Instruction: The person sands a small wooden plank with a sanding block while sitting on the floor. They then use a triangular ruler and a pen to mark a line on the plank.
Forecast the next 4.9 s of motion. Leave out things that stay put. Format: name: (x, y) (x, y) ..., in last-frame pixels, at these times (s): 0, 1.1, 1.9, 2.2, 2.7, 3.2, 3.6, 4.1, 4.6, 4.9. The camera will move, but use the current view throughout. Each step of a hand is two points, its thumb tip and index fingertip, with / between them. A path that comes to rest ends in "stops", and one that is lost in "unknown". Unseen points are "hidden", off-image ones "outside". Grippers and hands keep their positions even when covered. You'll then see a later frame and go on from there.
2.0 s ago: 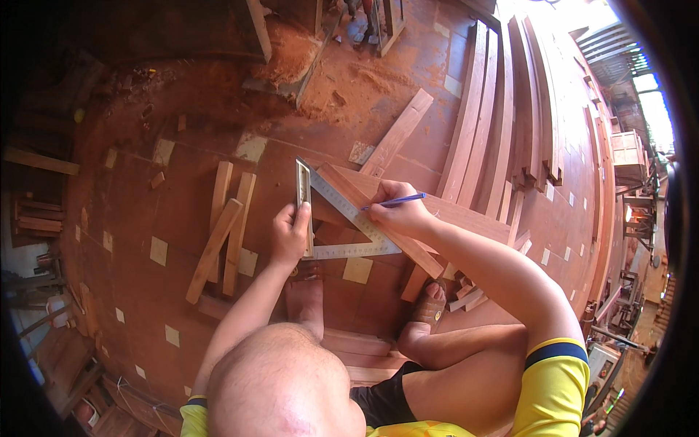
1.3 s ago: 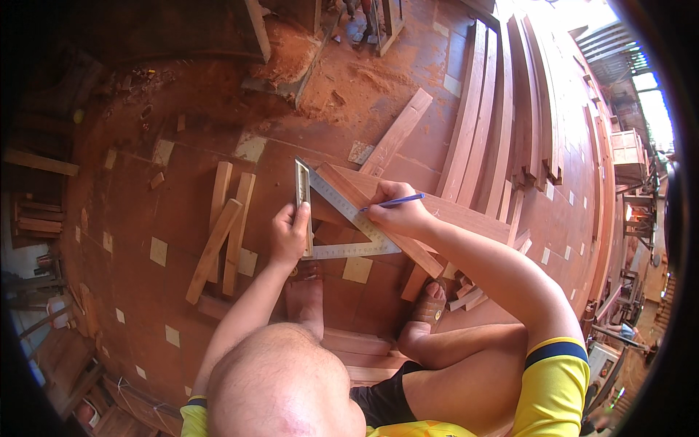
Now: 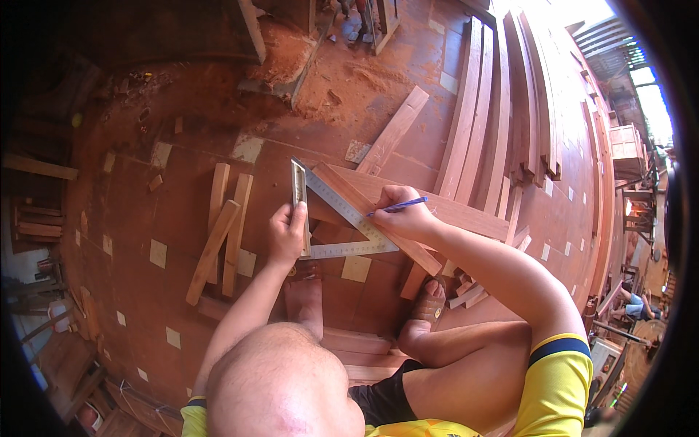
blue pen: (398, 206) (406, 215) (405, 214) (406, 212) (410, 217) (410, 217) (413, 219) stops
right hand: (375, 215)/(382, 214) (383, 225)/(388, 223) (380, 225)/(387, 224) (381, 223)/(390, 222) (387, 229)/(394, 228) (387, 229)/(394, 227) (390, 230)/(396, 229) (389, 230)/(395, 229) (389, 230)/(397, 229) (394, 232)/(401, 231)

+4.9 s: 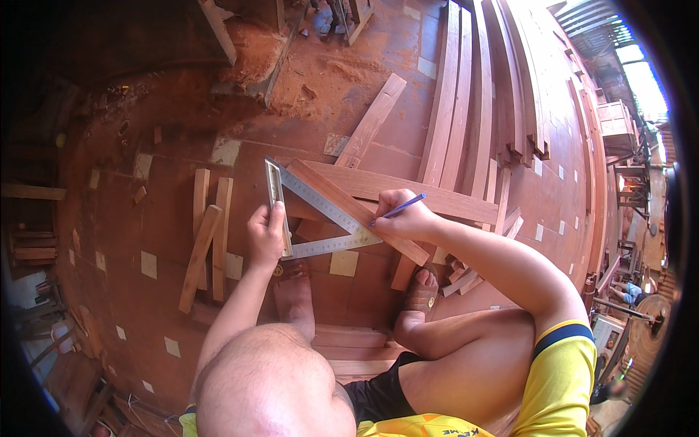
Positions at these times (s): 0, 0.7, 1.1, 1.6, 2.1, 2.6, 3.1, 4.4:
triangular metal ruler: (311, 221) (311, 221) (310, 221) (310, 222) (310, 222) (289, 224) (285, 231) (300, 241)
blue pen: (399, 209) (398, 209) (398, 208) (401, 212) (401, 214) (405, 204) (406, 209) (358, 214)
short wooden plank: (359, 212) (359, 212) (359, 212) (359, 212) (359, 212) (359, 212) (366, 197) (365, 203)
left hand: (278, 201)/(280, 222) (278, 201)/(280, 223) (278, 201)/(280, 223) (277, 202)/(280, 222) (277, 202)/(280, 222) (254, 205)/(260, 220) (268, 214)/(261, 223) (285, 218)/(279, 229)
right hand: (377, 223)/(384, 222) (377, 227)/(381, 225) (378, 227)/(383, 223) (381, 233)/(387, 230) (382, 235)/(387, 231) (379, 196)/(391, 195) (403, 217)/(400, 202) (329, 210)/(331, 211)

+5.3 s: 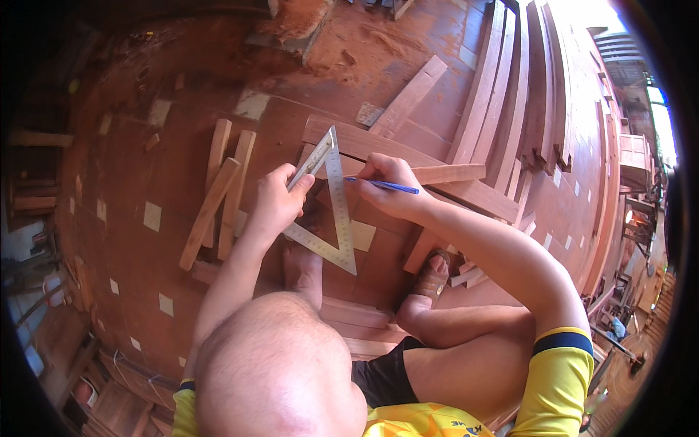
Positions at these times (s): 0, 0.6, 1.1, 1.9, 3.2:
blue pen: (383, 185) (381, 183) (379, 184) (388, 225) (392, 183)
right hand: (355, 183)/(363, 183) (356, 184)/(360, 184) (352, 182)/(360, 183) (364, 223)/(367, 219) (364, 181)/(369, 181)

